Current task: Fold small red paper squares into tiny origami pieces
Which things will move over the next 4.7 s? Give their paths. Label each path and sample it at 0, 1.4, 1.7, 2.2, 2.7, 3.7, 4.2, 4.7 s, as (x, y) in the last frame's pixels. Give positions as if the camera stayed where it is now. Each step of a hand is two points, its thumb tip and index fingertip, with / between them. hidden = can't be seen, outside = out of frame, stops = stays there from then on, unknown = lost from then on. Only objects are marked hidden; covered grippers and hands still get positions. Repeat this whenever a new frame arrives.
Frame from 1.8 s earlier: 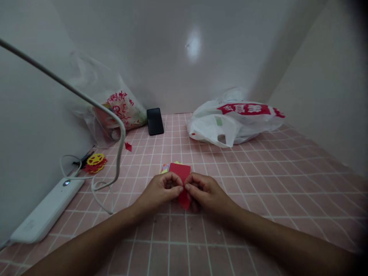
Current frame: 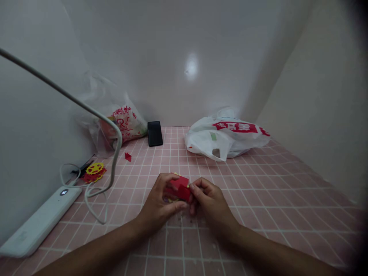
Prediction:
small red origami paper: (183, 192) (180, 193) (180, 196) (181, 202) (183, 204) stops
left hand: (185, 202)/(180, 181) (182, 196)/(176, 185) (183, 199)/(179, 192) (180, 202)/(183, 195) (185, 199)/(183, 200) (185, 198)/(181, 198) (185, 201)/(180, 198) (184, 202)/(178, 201)
right hand: (188, 184)/(193, 193) (183, 191)/(187, 193) (182, 198)/(183, 196) (186, 200)/(184, 201) (186, 200)/(183, 202) (184, 196)/(183, 197) stops

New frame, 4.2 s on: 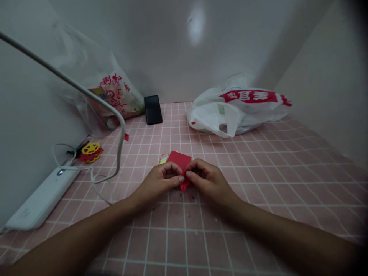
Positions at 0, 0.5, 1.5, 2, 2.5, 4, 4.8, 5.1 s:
small red origami paper: (184, 183) (184, 183) (184, 182) (181, 176) (180, 179) (181, 182) stops
left hand: (187, 178)/(181, 176) (185, 180)/(179, 179) (184, 173)/(183, 181) (180, 168)/(178, 175) (181, 170)/(179, 176) (185, 176)/(180, 178) (183, 171)/(181, 179) (183, 172)/(181, 179)
right hand: (186, 173)/(186, 175) (185, 174)/(185, 178) (185, 173)/(186, 176) (185, 170)/(184, 174) (183, 172)/(183, 177) (183, 175)/(191, 181) (184, 173)/(188, 179) (183, 174)/(188, 179)

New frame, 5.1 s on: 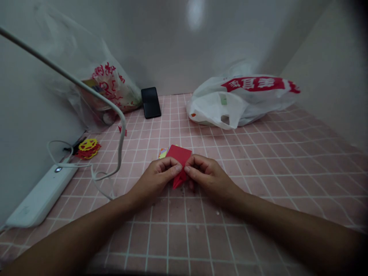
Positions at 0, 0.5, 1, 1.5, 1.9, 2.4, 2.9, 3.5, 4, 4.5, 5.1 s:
small red origami paper: (181, 177) (181, 178) (182, 181) (183, 176) (180, 168) (179, 171) (181, 173) (180, 167) (182, 172) (182, 170) (180, 168)
left hand: (183, 166)/(181, 174) (185, 168)/(180, 173) (185, 172)/(181, 176) (186, 172)/(184, 177) (181, 165)/(176, 167) (181, 166)/(177, 168) (183, 168)/(179, 168) (186, 173)/(180, 165) (185, 180)/(184, 168) (187, 173)/(185, 167) (183, 172)/(181, 164)
right hand: (183, 169)/(188, 174) (184, 169)/(189, 174) (183, 169)/(189, 177) (186, 165)/(191, 173) (185, 161)/(189, 168) (180, 168)/(186, 170) (180, 172)/(186, 170) (182, 167)/(187, 171) (185, 166)/(190, 173) (184, 165)/(191, 171) (182, 172)/(185, 173)

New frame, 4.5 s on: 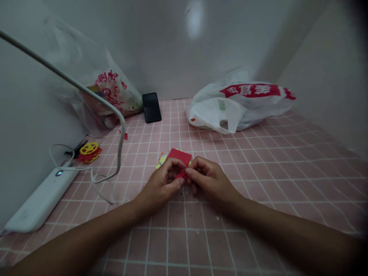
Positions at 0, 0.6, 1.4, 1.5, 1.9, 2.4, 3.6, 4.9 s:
small red origami paper: (182, 175) (180, 173) (182, 174) (182, 173) (180, 170) (180, 169) (182, 166) (182, 173)
left hand: (187, 178)/(185, 171) (183, 177)/(181, 168) (185, 176)/(181, 168) (185, 177)/(181, 168) (182, 175)/(179, 166) (182, 172)/(179, 164) (179, 173)/(180, 171) (183, 170)/(178, 171)
right hand: (184, 169)/(191, 175) (182, 177)/(185, 178) (184, 171)/(190, 177) (184, 171)/(190, 177) (186, 165)/(187, 173) (182, 172)/(188, 177) stops

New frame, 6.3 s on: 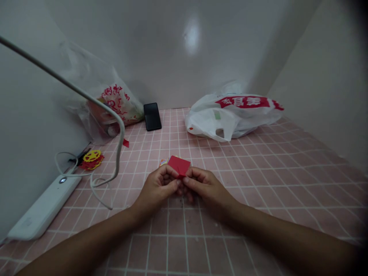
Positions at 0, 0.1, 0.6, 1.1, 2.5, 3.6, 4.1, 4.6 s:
small red origami paper: (182, 173) (182, 173) (181, 175) (181, 178) (184, 182) (179, 181) (180, 184) (182, 182)
left hand: (184, 181)/(177, 180) (184, 181)/(177, 180) (184, 182)/(178, 178) (179, 182)/(178, 182) (186, 181)/(183, 189) (180, 173)/(178, 183) (180, 174)/(180, 184) (181, 181)/(181, 188)

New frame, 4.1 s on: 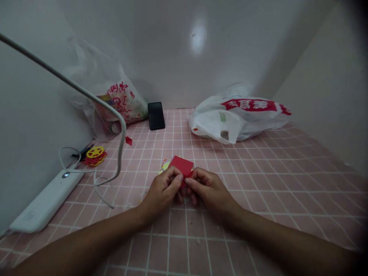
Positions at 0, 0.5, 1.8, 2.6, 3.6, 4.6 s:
small red origami paper: (184, 184) (186, 182) (187, 173) (184, 176) (188, 186) (188, 187)
left hand: (184, 175)/(183, 184) (185, 181)/(184, 189) (183, 173)/(179, 175) (180, 170)/(176, 173) (185, 179)/(181, 183) (187, 178)/(181, 183)
right hand: (184, 178)/(190, 186) (185, 178)/(190, 186) (195, 166)/(199, 178) (188, 175)/(193, 183) (185, 180)/(190, 185) (185, 178)/(188, 185)

